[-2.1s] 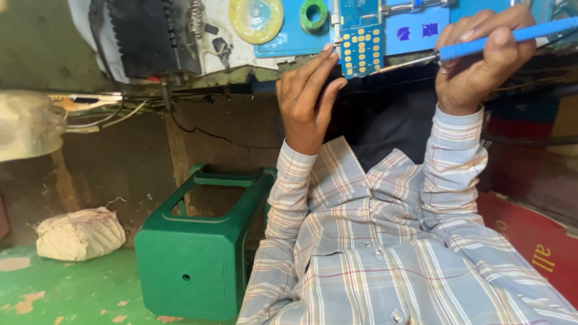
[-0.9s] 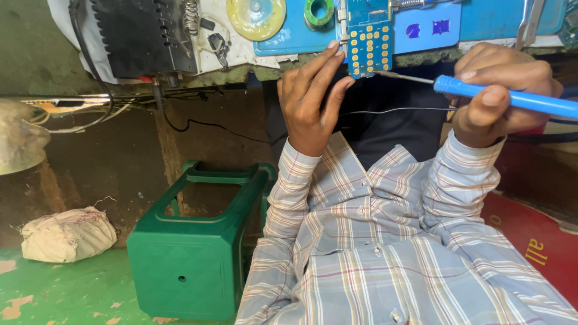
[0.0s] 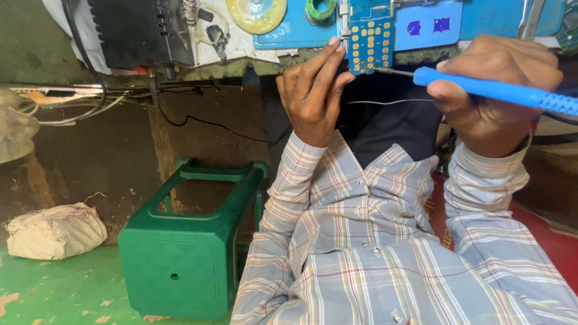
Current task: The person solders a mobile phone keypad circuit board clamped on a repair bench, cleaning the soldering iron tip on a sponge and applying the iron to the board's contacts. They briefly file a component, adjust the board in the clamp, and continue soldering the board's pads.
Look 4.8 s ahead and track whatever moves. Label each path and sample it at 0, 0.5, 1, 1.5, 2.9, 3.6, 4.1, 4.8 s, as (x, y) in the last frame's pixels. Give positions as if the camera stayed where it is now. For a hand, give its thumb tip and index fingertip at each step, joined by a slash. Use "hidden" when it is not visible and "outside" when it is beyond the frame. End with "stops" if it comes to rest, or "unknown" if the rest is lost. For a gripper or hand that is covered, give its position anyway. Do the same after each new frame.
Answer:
blue-handled soldering iron: (452, 82) (452, 82) (458, 72) (461, 82) (457, 50) (468, 41) (491, 45) outside
right hand: (419, 88)/(446, 69) (419, 93)/(434, 68) (444, 66)/(459, 54) (462, 73)/(469, 70) (455, 52)/(456, 50) (491, 21)/(482, 36) (534, 29)/(501, 61) outside

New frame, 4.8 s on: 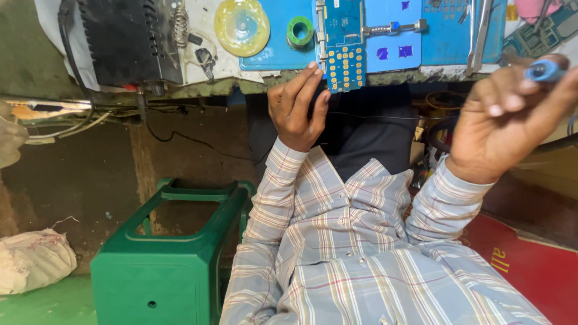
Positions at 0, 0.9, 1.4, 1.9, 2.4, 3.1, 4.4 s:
blue-handled soldering iron: (542, 71) (525, 57) (519, 44) (483, 33) (487, 30) (517, 67) (512, 96)
left hand: (325, 88)/(318, 70) (328, 93)/(317, 73) (334, 110)/(314, 75) (333, 110)/(313, 75) (335, 105)/(317, 73) (331, 102)/(311, 71) (329, 96)/(310, 73)
right hand: (562, 88)/(523, 90) (561, 43)/(540, 53) (551, 27)/(532, 52) outside/(529, 29) outside/(535, 12) outside/(569, 75) outside/(562, 100)

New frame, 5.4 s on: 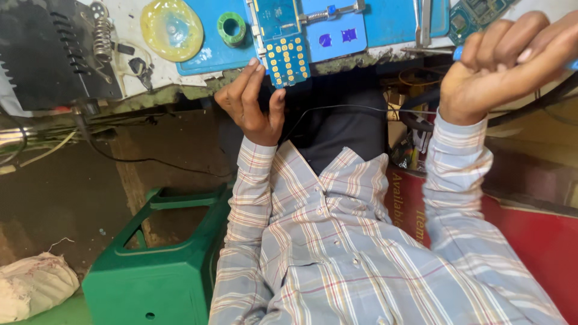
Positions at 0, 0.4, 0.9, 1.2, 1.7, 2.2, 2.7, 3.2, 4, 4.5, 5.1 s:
blue-handled soldering iron: (479, 56) (509, 61) (450, 80) (406, 90) (421, 99) (434, 102) (437, 82) (410, 91) (385, 97) stops
left hand: (283, 86)/(261, 66) (287, 83)/(263, 65) (289, 83)/(267, 64) (291, 87)/(272, 65) stops
right hand: outside/(530, 56) outside/(556, 73) (544, 98)/(483, 60) (436, 115)/(421, 90) (440, 105)/(431, 98) (487, 89)/(470, 98) (453, 82)/(452, 80) (435, 83)/(433, 83) (394, 88)/(394, 83) (394, 90)/(395, 84) (397, 93)/(402, 87)

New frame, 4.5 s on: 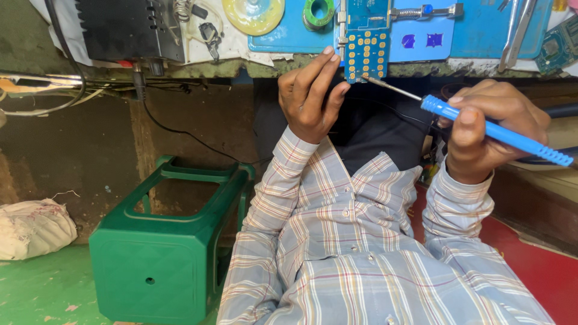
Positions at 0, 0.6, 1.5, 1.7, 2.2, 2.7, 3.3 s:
blue-handled soldering iron: (452, 113) (456, 113) (447, 72) (444, 75) (456, 69) (496, 63) (471, 78)
right hand: (469, 107)/(464, 100) (471, 110)/(469, 104) (456, 49)/(455, 70) (448, 44)/(451, 67) (491, 41)/(473, 55) (569, 37)/(513, 65) (533, 53)/(502, 70)

